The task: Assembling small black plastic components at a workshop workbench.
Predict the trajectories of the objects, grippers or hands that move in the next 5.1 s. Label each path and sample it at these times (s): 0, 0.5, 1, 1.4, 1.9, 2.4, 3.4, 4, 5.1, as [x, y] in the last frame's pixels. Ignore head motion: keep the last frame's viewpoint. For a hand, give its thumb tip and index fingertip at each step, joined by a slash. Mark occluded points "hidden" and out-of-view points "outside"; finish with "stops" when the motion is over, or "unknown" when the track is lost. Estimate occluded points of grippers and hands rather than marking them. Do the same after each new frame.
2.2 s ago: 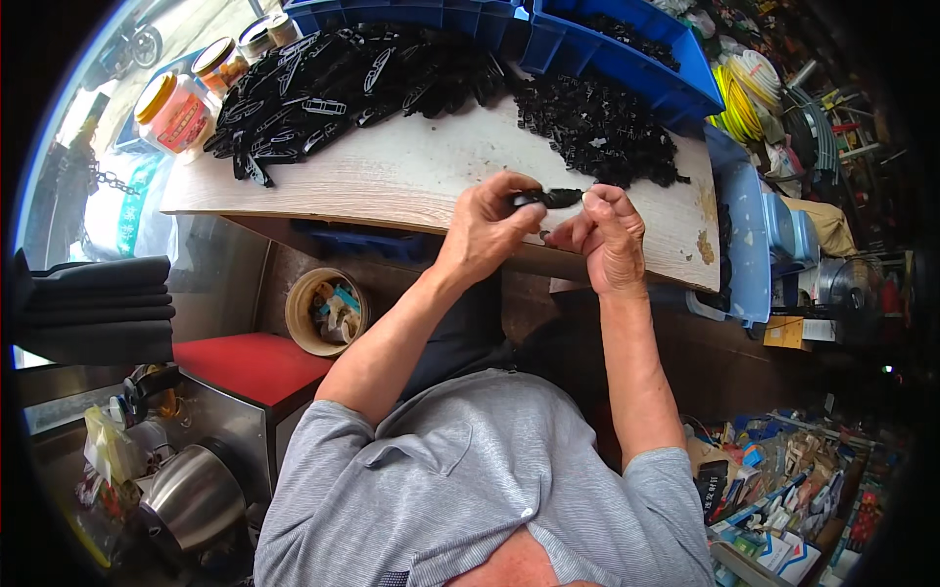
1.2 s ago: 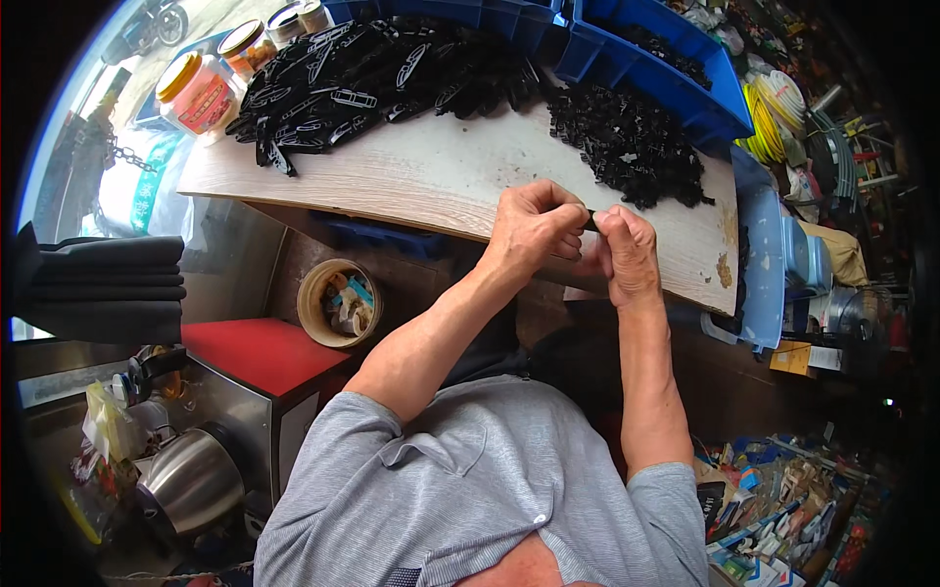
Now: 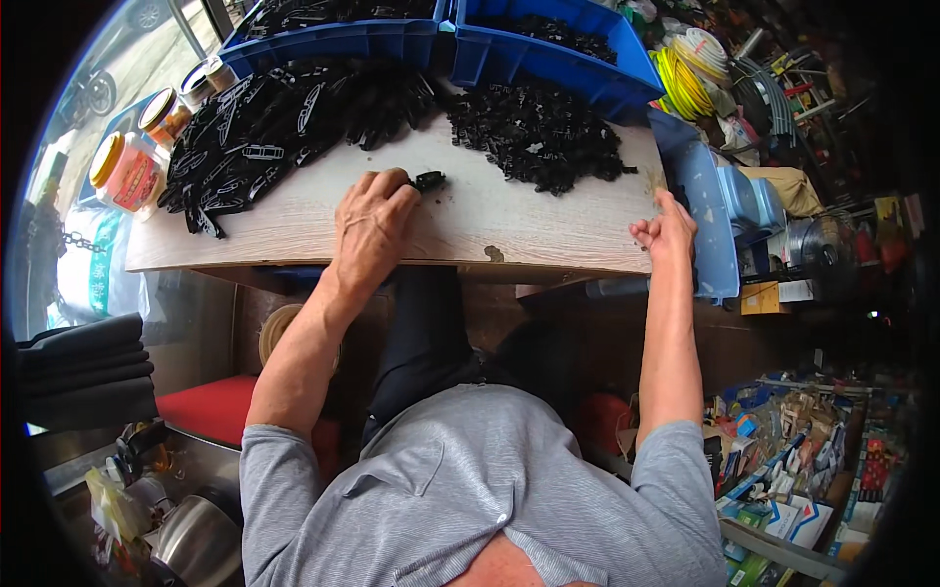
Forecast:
long black plastic housing: [423, 182] [443, 190] [435, 193] [435, 193] [435, 193] [460, 195] [488, 215] [518, 220] [628, 199]
small black plastic clip: [630, 170] [626, 166] [618, 181] [571, 204] [563, 217] [555, 221] [526, 210] [527, 216] hidden
left hand: [408, 208]/[414, 196] [426, 207]/[431, 188] [490, 229]/[489, 218] [571, 209]/[571, 210] [563, 209]/[559, 214] [460, 208]/[447, 185] [482, 226]/[479, 206] [534, 225]/[530, 214] [508, 174]/[506, 166]
right hand: [661, 187]/[656, 197] [629, 161]/[632, 170] [628, 188]/[624, 192] [581, 212]/[578, 217] [573, 214]/[575, 212] [577, 211]/[576, 215] [551, 206]/[550, 204] [548, 214]/[549, 208] [648, 200]/[636, 236]

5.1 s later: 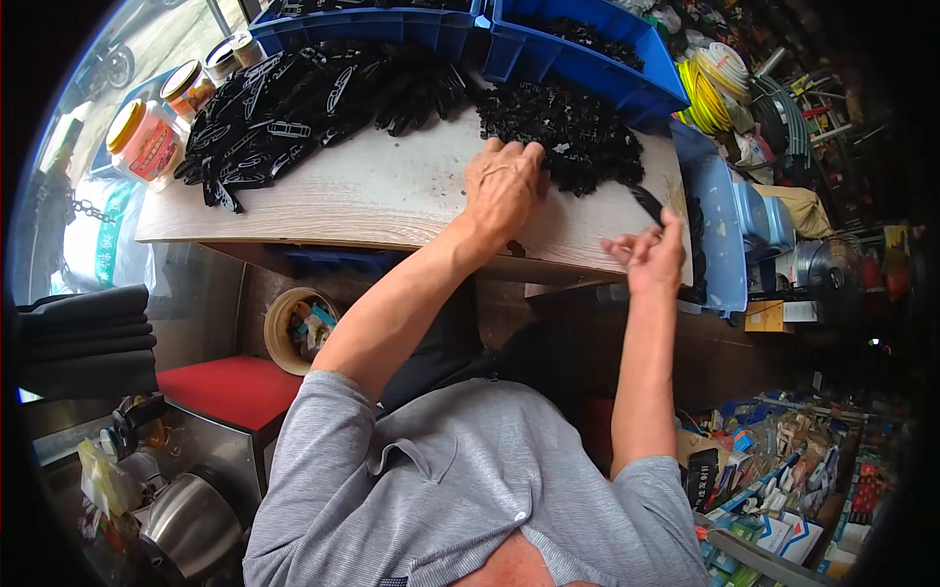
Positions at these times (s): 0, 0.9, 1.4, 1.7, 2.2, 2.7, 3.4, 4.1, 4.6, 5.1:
long black plastic housing: hidden hidden hidden hidden hidden [441, 161] [470, 177] [544, 217] [541, 214] [547, 222]
long black plastic housing: hidden hidden hidden hidden hidden [412, 139] [425, 150] [439, 162] stops
left hand: [534, 171]/[533, 163] [543, 223]/[550, 211] [550, 205]/[546, 208] [541, 194]/[535, 193] [447, 132]/[434, 122] [400, 166]/[398, 148] [459, 194]/[457, 170] [549, 223]/[551, 211] [547, 216]/[546, 212] [539, 211]/[538, 217]
right hand: [668, 208]/[654, 242] [561, 198]/[558, 204] [564, 204]/[561, 205] [555, 213]/[556, 202] [561, 208]/[561, 206] [567, 207]/[565, 205] [569, 205]/[568, 204] [577, 216]/[577, 207] [568, 213]/[567, 205] [554, 214]/[558, 232]

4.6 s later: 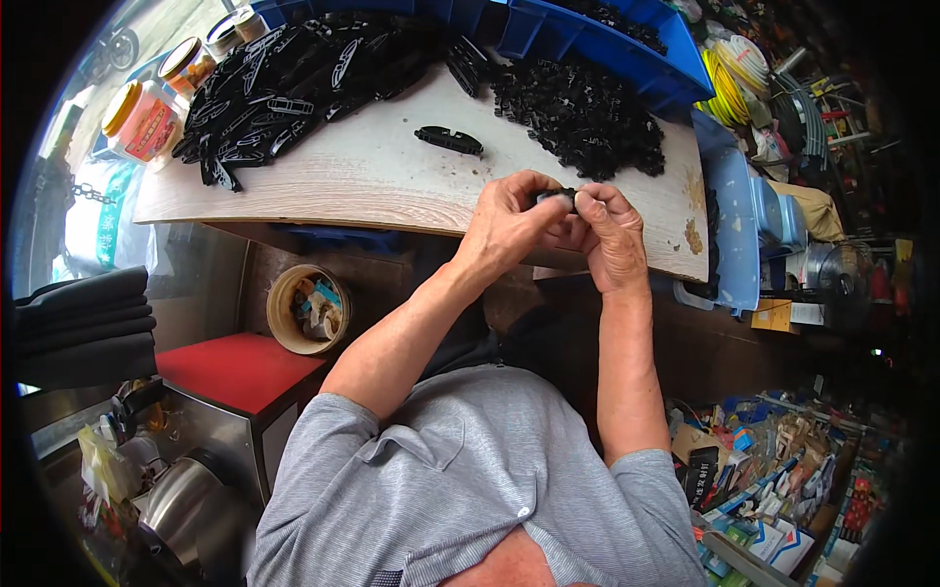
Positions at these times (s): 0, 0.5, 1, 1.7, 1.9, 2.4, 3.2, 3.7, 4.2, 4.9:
long black plastic housing: [555, 198] [562, 207] [658, 198] hidden hidden hidden hidden hidden hidden hidden
long black plastic housing: [448, 139] [448, 139] [448, 139] [473, 145] [480, 150] [478, 149] [466, 154] [466, 154] [517, 174] [554, 201]
small black plastic clip: hidden hidden hidden hidden hidden [623, 179] [603, 211] [588, 208] [588, 193] hidden
left hand: [562, 201]/[560, 196] [554, 195]/[552, 201] [545, 199]/[536, 188] [457, 160]/[466, 143] [462, 164]/[474, 151] [470, 167]/[488, 155] [596, 195]/[593, 196] [585, 202]/[575, 196] [510, 187]/[510, 167] [574, 205]/[571, 197]
right hand: [584, 198]/[583, 190] [570, 198]/[572, 217] [678, 204]/[659, 215] [614, 171]/[616, 180] [606, 164]/[610, 174] [625, 177]/[623, 184] [615, 200]/[599, 209] [599, 205]/[598, 204] [607, 196]/[602, 190] [591, 197]/[588, 192]

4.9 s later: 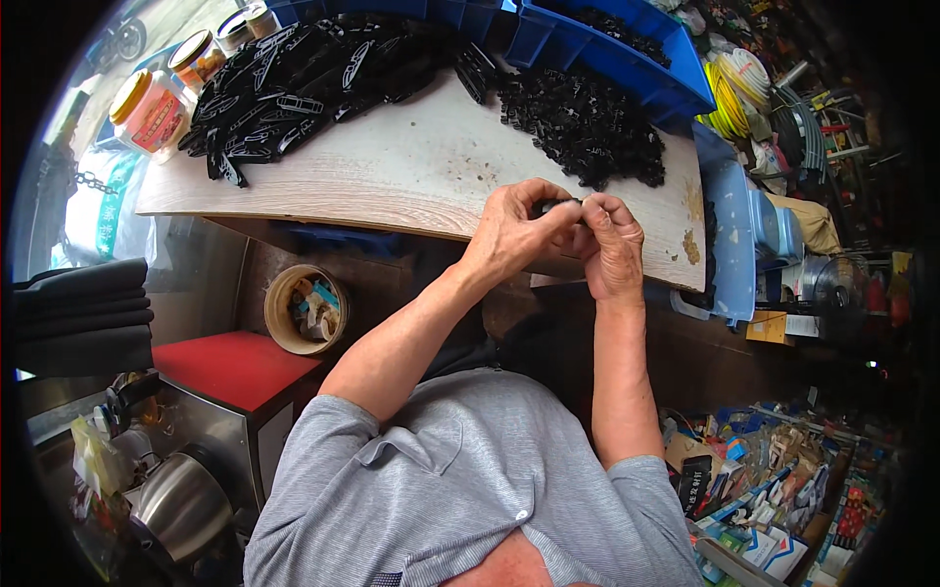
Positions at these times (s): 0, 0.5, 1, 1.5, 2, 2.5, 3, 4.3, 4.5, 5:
long black plastic housing: [555, 208] [564, 216] [671, 213] hidden hidden hidden hidden hidden hidden hidden
long black plastic housing: hidden hidden hidden hidden hidden hidden [450, 124] [554, 203] [552, 200] [562, 205]
left hand: [574, 212]/[571, 205] [557, 207]/[558, 211] [535, 158]/[542, 145] [537, 166]/[538, 162] [568, 197]/[565, 205] [556, 192]/[553, 196] [448, 119]/[444, 92] [569, 215]/[565, 203] [567, 209]/[564, 199] [553, 193]/[553, 199]
right hand: [591, 206]/[589, 200] [573, 208]/[577, 230] [690, 218]/[670, 237] [661, 213]/[653, 221] [581, 194]/[576, 191] [581, 196]/[574, 187] [582, 197]/[580, 199] [585, 200]/[585, 194] [585, 201]/[585, 194] [574, 197]/[569, 212]

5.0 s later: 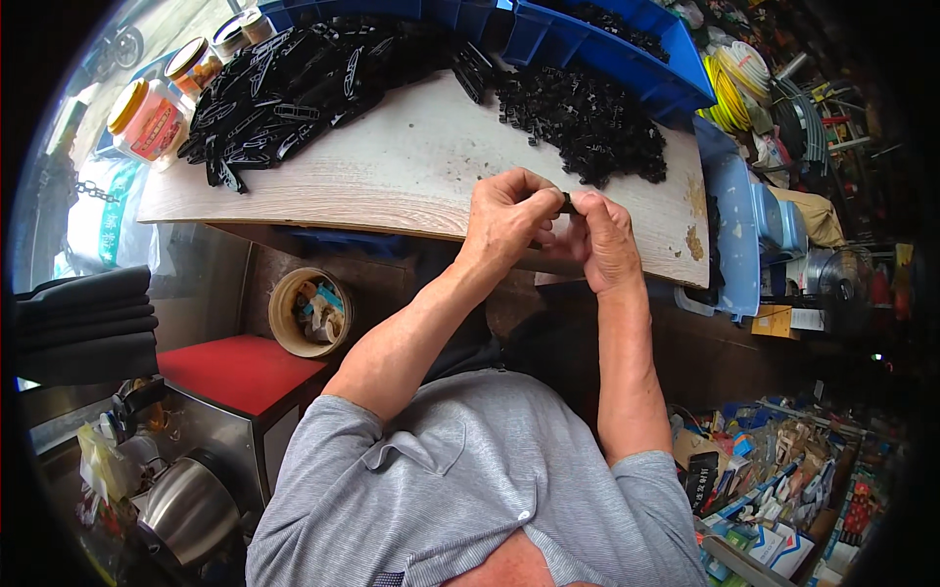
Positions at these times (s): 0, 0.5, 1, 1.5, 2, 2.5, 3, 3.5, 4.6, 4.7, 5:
long black plastic housing: [566, 204] [593, 192] [716, 209] hidden hidden hidden hidden hidden hidden hidden hidden
long black plastic housing: hidden hidden hidden hidden hidden [471, 110] [481, 106] [487, 124] [483, 143] [482, 143] [551, 188]
small black plastic clip: hidden hidden [501, 114] [541, 174] [550, 191] [555, 188] [557, 188] [559, 186] [564, 184] [565, 181] [576, 184]
left hand: [556, 192]/[556, 197] [506, 110]/[504, 104] [490, 114]/[485, 109] [528, 172]/[525, 172] [511, 135]/[514, 114] [461, 124]/[448, 117] [471, 123]/[454, 111] [486, 148]/[479, 127] [472, 154]/[472, 136] [473, 154]/[473, 135] [544, 194]/[543, 180]
right hand: [577, 195]/[572, 211] [622, 192]/[611, 235] [703, 210]/[688, 217] [559, 174]/[554, 174] [566, 185]/[562, 190] [573, 184]/[567, 185] [576, 185]/[571, 185] [577, 185]/[572, 185] [584, 184]/[576, 184] [585, 183]/[578, 183] [590, 182]/[585, 177]

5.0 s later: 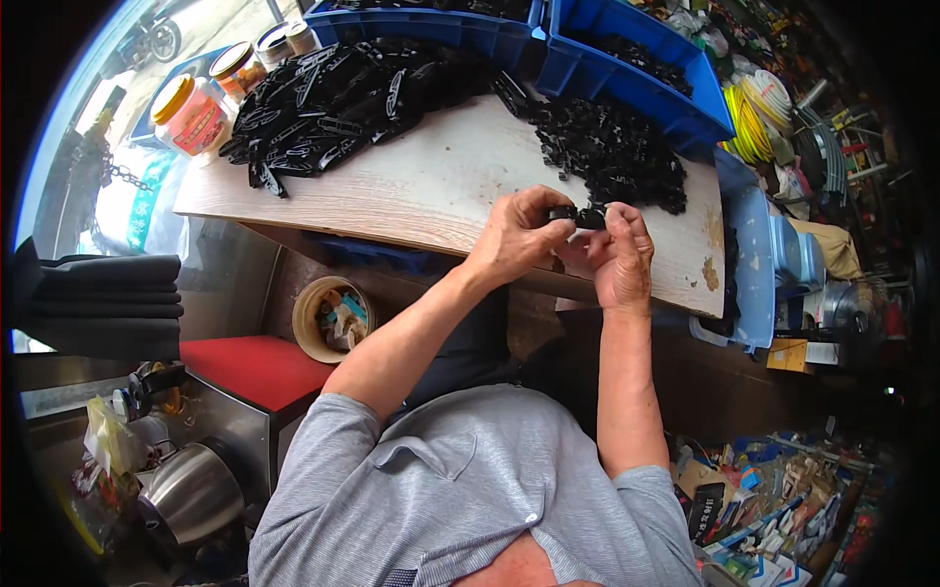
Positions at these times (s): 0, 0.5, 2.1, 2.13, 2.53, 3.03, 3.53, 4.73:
small black plastic clip: hidden hidden hidden hidden [545, 160] [570, 202] hidden [577, 210]
left hand: [569, 222]/[568, 209] [583, 220]/[580, 215] [541, 160]/[553, 146] [540, 160]/[553, 147] [535, 171]/[540, 158] [556, 206]/[559, 198] [560, 219]/[568, 204] [492, 207]/[518, 191]
right hand: [612, 212]/[608, 207] [604, 211]/[601, 208] [735, 253]/[719, 264] [732, 252]/[717, 263] [668, 227]/[662, 233] [585, 214]/[585, 208] [578, 215]/[574, 211] [596, 212]/[588, 213]

